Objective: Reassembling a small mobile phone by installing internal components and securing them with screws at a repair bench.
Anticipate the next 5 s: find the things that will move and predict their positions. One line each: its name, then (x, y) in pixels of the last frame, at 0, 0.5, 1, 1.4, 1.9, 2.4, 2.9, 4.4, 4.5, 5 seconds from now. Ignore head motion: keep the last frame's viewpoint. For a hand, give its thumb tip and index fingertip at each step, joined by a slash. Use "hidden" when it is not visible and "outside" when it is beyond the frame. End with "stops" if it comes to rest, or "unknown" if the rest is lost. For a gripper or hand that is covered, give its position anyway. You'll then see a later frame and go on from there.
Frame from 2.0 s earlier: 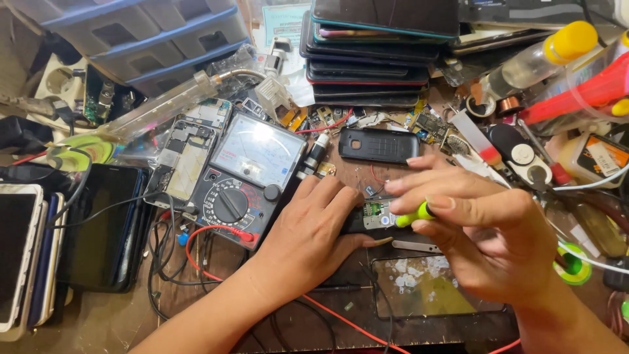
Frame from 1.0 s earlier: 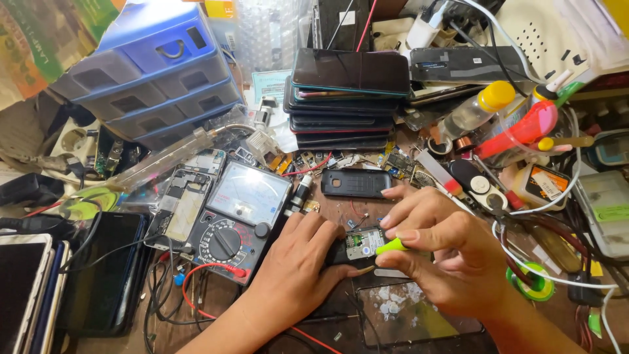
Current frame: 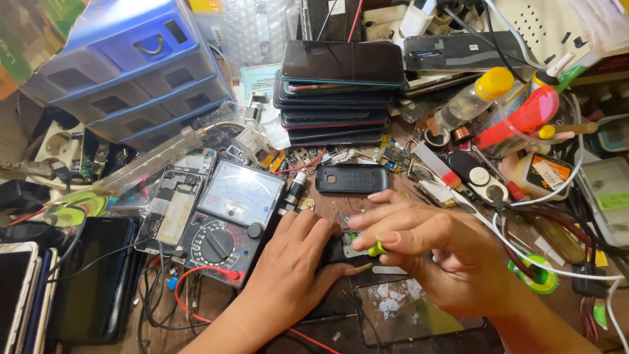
small black mobile phone: (349, 245) (355, 242) (350, 242) (352, 241) (350, 242) (353, 241) (352, 242) (315, 202) stops
neon green screwdriver: (377, 249) (382, 251) (377, 245) (383, 246) (380, 247) (379, 247) (381, 243) hidden hidden (429, 224)
left hand: (358, 266)/(335, 242) (357, 265)/(335, 239) (357, 262)/(331, 242) (355, 262)/(336, 238) (352, 262)/(334, 235) (356, 262)/(336, 237) (357, 262)/(332, 241) (302, 227)/(276, 217) (297, 225)/(272, 215) (304, 227)/(276, 213)
right hand: (385, 259)/(391, 247) (382, 276)/(395, 250) (385, 256)/(394, 240) (372, 259)/(393, 241) (370, 255)/(390, 245) (380, 258)/(390, 243) (380, 254)/(384, 239) (366, 218)/(349, 220) (359, 222)/(341, 220) (353, 222)/(347, 220)

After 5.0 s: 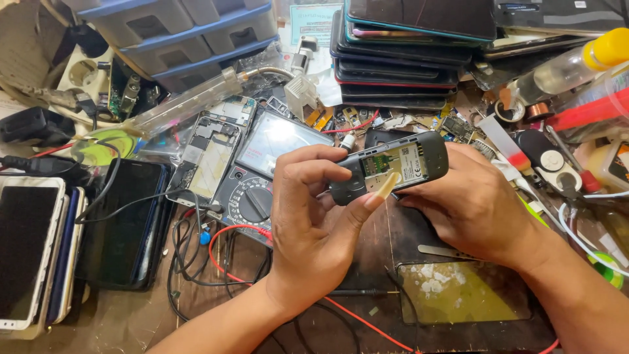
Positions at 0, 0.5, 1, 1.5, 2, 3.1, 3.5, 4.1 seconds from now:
small black mobile phone: (390, 167) (391, 168) (429, 197) (424, 199) (429, 219) (413, 207) (413, 207) (419, 201)
left hand: (374, 194)/(343, 175) (371, 192)/(341, 174) (377, 213)/(392, 212) (396, 197)/(398, 186) (415, 237)/(425, 205) (404, 217)/(408, 191) (406, 220)/(409, 191) (397, 211)/(405, 186)
right hand: (407, 196)/(401, 192) (416, 194)/(395, 198) (492, 180)/(542, 196) (461, 207)/(477, 206) (471, 186)/(488, 192) (439, 212)/(462, 205) (442, 218)/(465, 211) (426, 225)/(465, 194)

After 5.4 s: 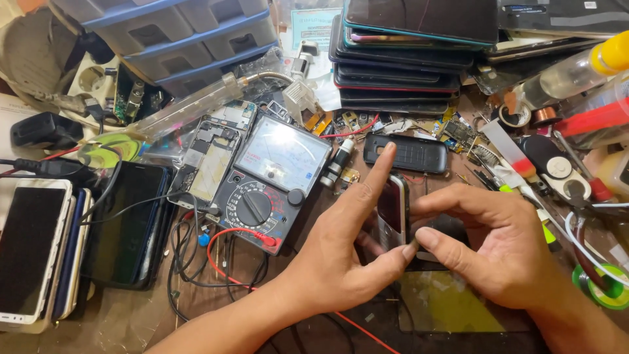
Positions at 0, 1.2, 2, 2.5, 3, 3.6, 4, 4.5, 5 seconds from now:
metal tweezers with perforated handle: (427, 257) (427, 257) (427, 257) (427, 257) (427, 257) (457, 253) (573, 156) (511, 202) (499, 214)
left hand: (409, 247)/(388, 148) (410, 256)/(401, 157) (414, 261)/(407, 162) (411, 263)/(408, 163) (413, 246)/(399, 160) (404, 240)/(387, 156) (411, 242)/(385, 156) (407, 243)/(385, 179) (414, 246)/(388, 183)
right hand: (423, 234)/(415, 212) (421, 236)/(417, 233) (419, 238)/(422, 240) (418, 242)/(422, 242) (470, 274)/(476, 255) (462, 253)/(479, 253) (511, 189)/(527, 140) (470, 216)/(490, 205) (448, 223)/(463, 215)

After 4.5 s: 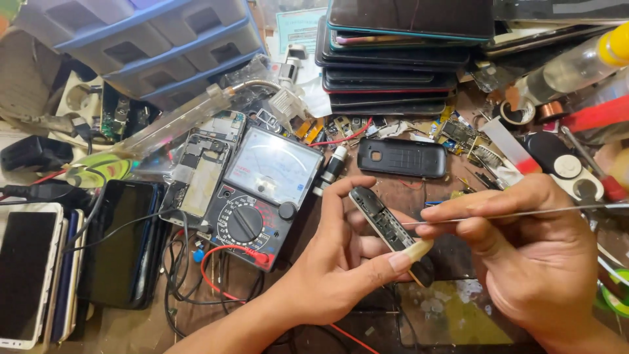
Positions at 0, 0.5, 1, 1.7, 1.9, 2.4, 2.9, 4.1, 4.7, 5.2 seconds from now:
small black mobile phone: (387, 228) (384, 227) (387, 231) (387, 230) (387, 229) (385, 228) (385, 226) (373, 233) (371, 240) (375, 240)
metal tweezers with perforated handle: (511, 214) (500, 227) (489, 227) (485, 225) (484, 225) (485, 235) (488, 232) (483, 211) stops
left hand: (402, 259)/(378, 189) (410, 262)/(381, 193) (408, 265)/(383, 196) (408, 262)/(381, 196) (406, 260)/(380, 197) (406, 259)/(380, 196) (406, 259)/(380, 192) (400, 248)/(369, 203) (402, 250)/(369, 211) (401, 252)/(369, 213)
right hand: (469, 229)/(490, 216) (446, 236)/(461, 226) (430, 235)/(449, 227) (428, 233)/(448, 225) (424, 231)/(446, 222) (419, 230)/(430, 225) (423, 238)/(439, 227) (428, 217)/(433, 216) (426, 215)/(433, 215) (423, 220)/(429, 216)

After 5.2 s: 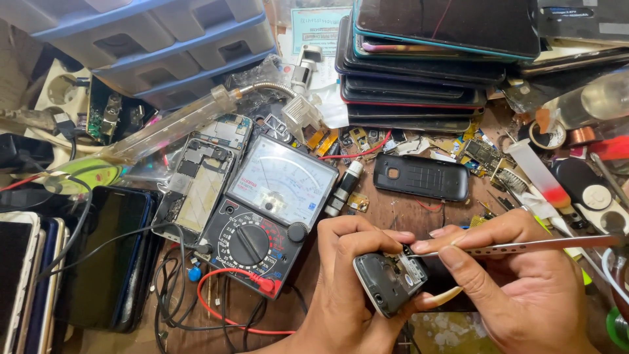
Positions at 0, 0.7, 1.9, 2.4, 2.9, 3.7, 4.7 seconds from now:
left hand: (428, 292)/(393, 246) (430, 294)/(393, 246) (433, 304)/(396, 255) stops

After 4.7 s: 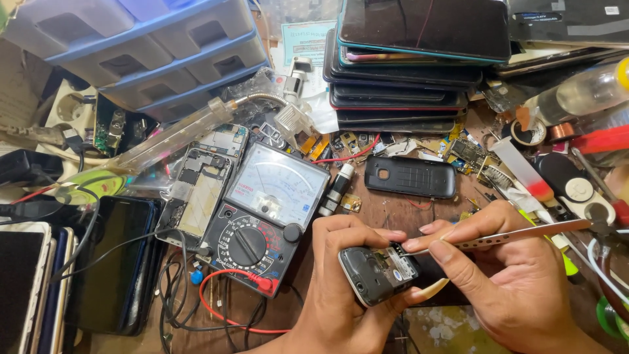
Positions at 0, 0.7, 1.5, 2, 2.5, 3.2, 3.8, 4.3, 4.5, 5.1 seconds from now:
right hand: (436, 246)/(438, 244) (440, 245)/(448, 244) (437, 242)/(446, 242) (439, 242)/(447, 242) (437, 243)/(443, 244) (437, 242)/(442, 243) (439, 241)/(447, 242) stops

